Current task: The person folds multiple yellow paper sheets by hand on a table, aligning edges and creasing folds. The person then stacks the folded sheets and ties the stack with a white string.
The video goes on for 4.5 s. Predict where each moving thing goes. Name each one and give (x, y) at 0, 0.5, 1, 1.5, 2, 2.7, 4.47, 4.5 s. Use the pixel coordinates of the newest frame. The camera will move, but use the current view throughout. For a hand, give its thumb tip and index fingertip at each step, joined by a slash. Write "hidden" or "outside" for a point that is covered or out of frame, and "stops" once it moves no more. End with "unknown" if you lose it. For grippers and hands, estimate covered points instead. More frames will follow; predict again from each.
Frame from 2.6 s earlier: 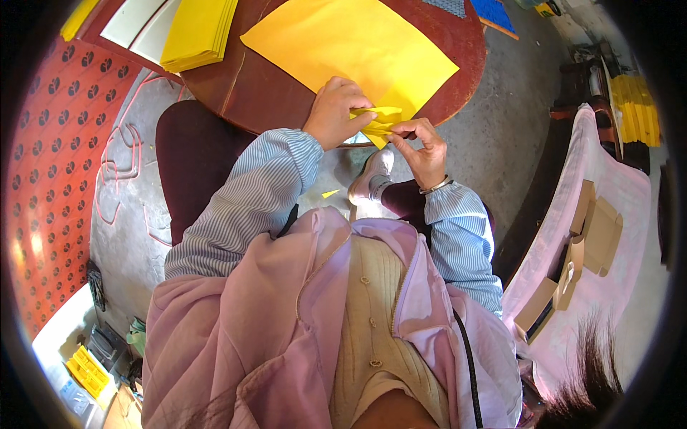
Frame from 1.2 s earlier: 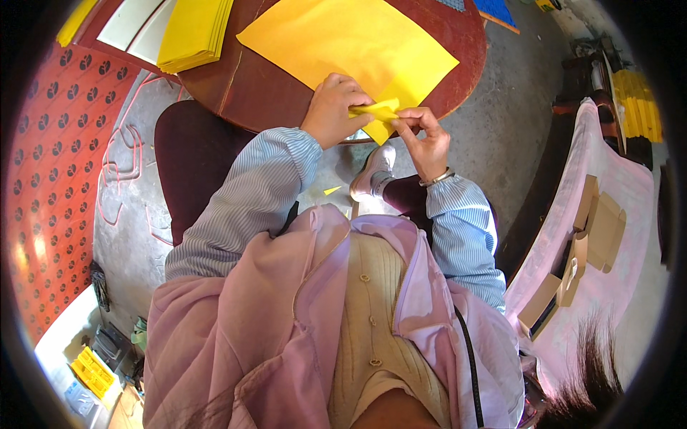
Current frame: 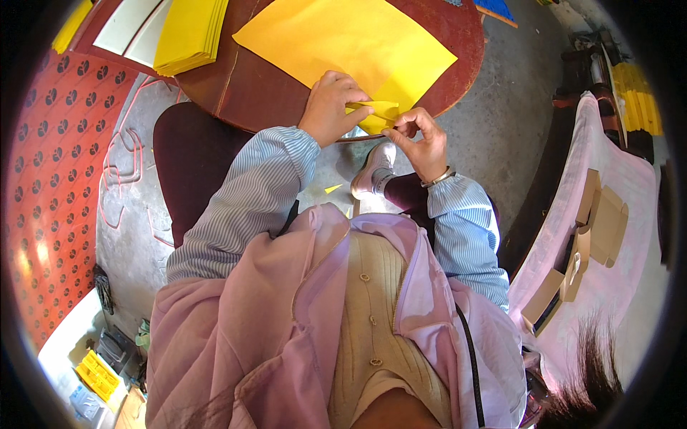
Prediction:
left hand: (366, 111)/(361, 101) (367, 110)/(361, 102) (366, 116)/(365, 109) (364, 121)/(368, 115) (362, 112)/(359, 105) (356, 108)/(350, 102) (357, 110)/(355, 96) (359, 108)/(355, 95)
right hand: (388, 131)/(393, 117) (387, 133)/(391, 127) (448, 56)/(444, 48) (434, 6)/outside (412, 118)/(415, 110) (377, 138)/(378, 123) (379, 125)/(387, 119) (379, 125)/(387, 118)

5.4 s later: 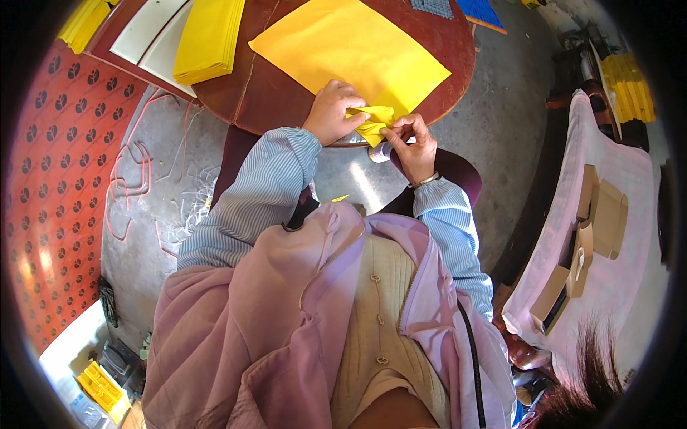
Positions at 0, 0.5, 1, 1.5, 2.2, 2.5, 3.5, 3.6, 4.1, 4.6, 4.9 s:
left hand: (364, 116)/(361, 107) (355, 120)/(361, 108) (353, 125)/(361, 109) (363, 123)/(361, 110) (363, 112)/(357, 104) (363, 112)/(357, 104) (358, 126)/(360, 114) (363, 127)/(360, 115) (361, 134)/(359, 128) (361, 138)/(357, 131) (365, 131)/(360, 125)
right hand: (383, 131)/(391, 121) (383, 133)/(388, 126) (382, 133)/(388, 126) (381, 133)/(390, 123) (380, 136)/(384, 130) (379, 143)/(379, 131) (377, 136)/(383, 131) (380, 132)/(384, 129) (425, 12)/(431, 4) (424, 12)/(432, 11) (426, 60)/(433, 54)

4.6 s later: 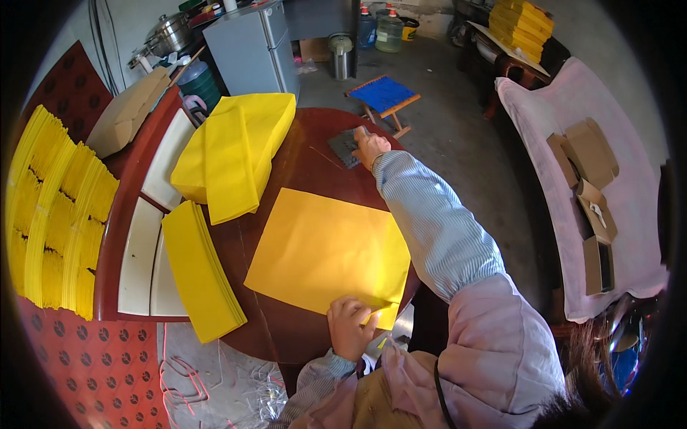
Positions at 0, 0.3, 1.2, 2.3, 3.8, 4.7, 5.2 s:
left hand: (377, 316)/(370, 313) (376, 309)/(370, 306) (367, 300)/(357, 296) (367, 298)/(359, 294) (362, 301)/(358, 295) (359, 309)/(363, 294) (366, 303)/(360, 295)
right hand: (354, 153)/(359, 145) (388, 220)/(389, 208) (391, 318)/(385, 313) (388, 312)/(388, 300) stops

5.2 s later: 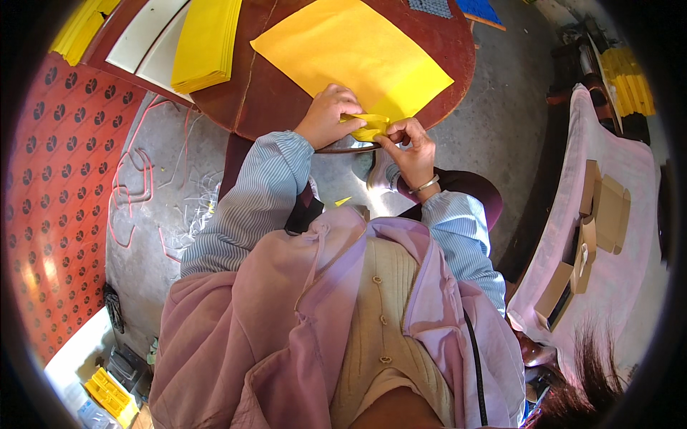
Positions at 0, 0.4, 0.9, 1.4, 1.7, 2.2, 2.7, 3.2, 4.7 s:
yellow paper sheets with orange centre: (352, 60) (352, 60) (352, 60) (350, 74) (350, 72) (354, 63) (354, 64) (354, 66) (357, 58)
flat yellow paper sheets: hidden hidden hidden hidden (390, 140) (344, 110) stops
left hand: (360, 124)/(359, 115) (354, 121)/(358, 113) (360, 125)/(360, 116) (396, 142)/(399, 129) (356, 142)/(367, 117) (273, 96)/(277, 64) (272, 80)/(259, 54) (272, 79)/(250, 52) (332, 83)/(293, 50)
right hand: (380, 137)/(386, 130) (381, 140)/(386, 136) (383, 136)/(392, 126) (411, 140)/(411, 122) (413, 142)/(410, 128) (426, 113)/(423, 111) (416, 115)/(430, 96) (414, 118)/(434, 92) (366, 108)/(385, 63)

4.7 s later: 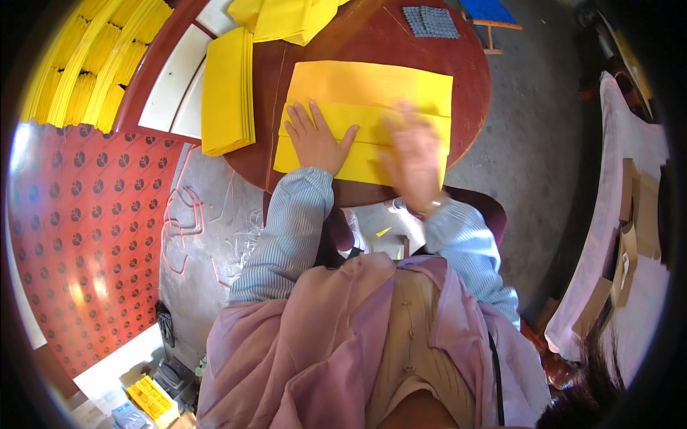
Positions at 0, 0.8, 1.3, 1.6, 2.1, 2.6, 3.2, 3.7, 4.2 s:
yellow paper sheets with orange centre: (368, 105) (366, 104) (367, 101) (373, 148) (369, 139) (373, 138) (382, 139) (376, 140) (371, 127)
left hand: (352, 129)/(309, 102) (313, 137)/(285, 123) (364, 122)/(356, 114) (334, 131)/(345, 110) (350, 107)/(373, 97) (320, 104)/(331, 96) (356, 133)/(365, 116) (321, 146)/(329, 134) (309, 148)/(295, 124)
right hand: (382, 157)/(390, 114) (411, 165)/(427, 134) (415, 152)/(425, 126) (433, 108)/(433, 88) (447, 113)/(453, 86) (445, 106)/(455, 96) (461, 154)/(466, 120) (446, 159)/(436, 141) (456, 136)/(454, 122)

